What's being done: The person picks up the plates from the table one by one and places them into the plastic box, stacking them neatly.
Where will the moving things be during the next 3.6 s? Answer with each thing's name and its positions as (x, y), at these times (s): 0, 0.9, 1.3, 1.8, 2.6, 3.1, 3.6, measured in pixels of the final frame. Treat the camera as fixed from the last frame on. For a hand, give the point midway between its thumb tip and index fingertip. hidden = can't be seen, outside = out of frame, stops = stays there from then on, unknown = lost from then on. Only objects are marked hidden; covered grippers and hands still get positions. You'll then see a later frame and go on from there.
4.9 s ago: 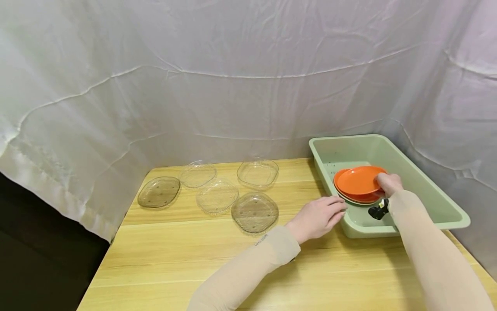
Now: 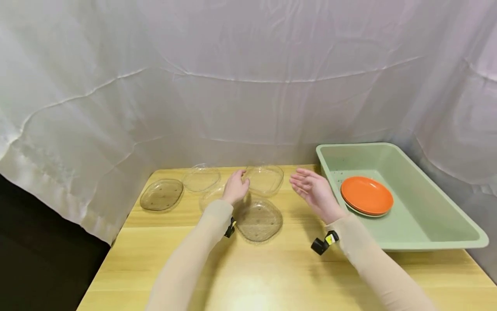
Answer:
right hand: (300, 175) (288, 186) (286, 186) (286, 189) (289, 188) (293, 188) (295, 187)

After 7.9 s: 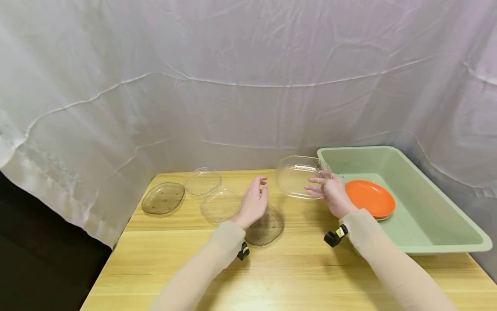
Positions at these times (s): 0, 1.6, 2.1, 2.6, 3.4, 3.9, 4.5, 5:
clear plastic plate: (301, 177) (365, 175) (370, 181) (370, 186) (369, 191) stops
left hand: (269, 181) (353, 215) stops
right hand: (323, 181) (387, 174) (394, 182) (390, 187) (390, 190) unknown

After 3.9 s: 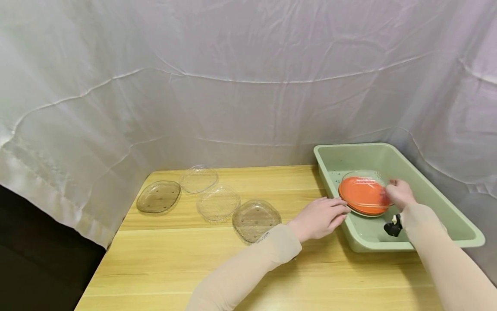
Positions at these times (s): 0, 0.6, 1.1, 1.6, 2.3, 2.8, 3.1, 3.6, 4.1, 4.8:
left hand: (349, 214) (349, 214) (349, 214) (349, 214) (322, 207) (281, 192) (263, 191) (256, 194) (255, 197) (251, 208)

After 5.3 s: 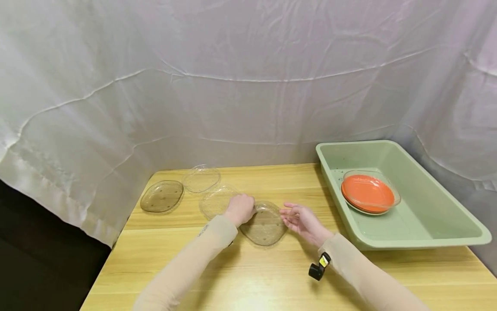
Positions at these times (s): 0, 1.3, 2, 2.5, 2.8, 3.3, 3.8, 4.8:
smoky brown transparent plate: (262, 223) (269, 225) (265, 213) (270, 207) (275, 203) (279, 204) (278, 208) (286, 202)
left hand: (255, 210) (257, 214) (253, 203) (256, 197) (259, 193) (264, 192) (266, 196) (260, 189)
right hand: (287, 209) (288, 206) (295, 200) (297, 197) (297, 193) (294, 194) (292, 202) (302, 197)

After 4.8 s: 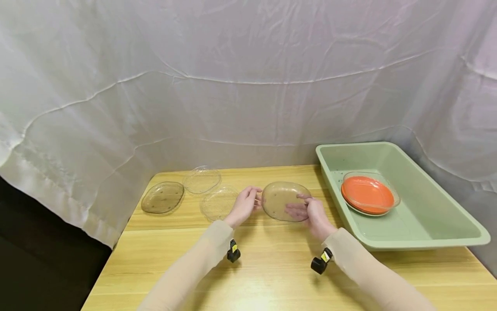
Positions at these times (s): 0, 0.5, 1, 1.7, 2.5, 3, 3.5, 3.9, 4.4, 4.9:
smoky brown transparent plate: (287, 201) (296, 190) (318, 172) (356, 166) (378, 171) (376, 177) (372, 183) stops
left hand: (261, 190) (268, 191) (289, 190) (326, 195) (351, 213) stops
right hand: (302, 197) (312, 186) (335, 169) (371, 163) (391, 169) (387, 172) (383, 177) (383, 180) (386, 182) (390, 182)

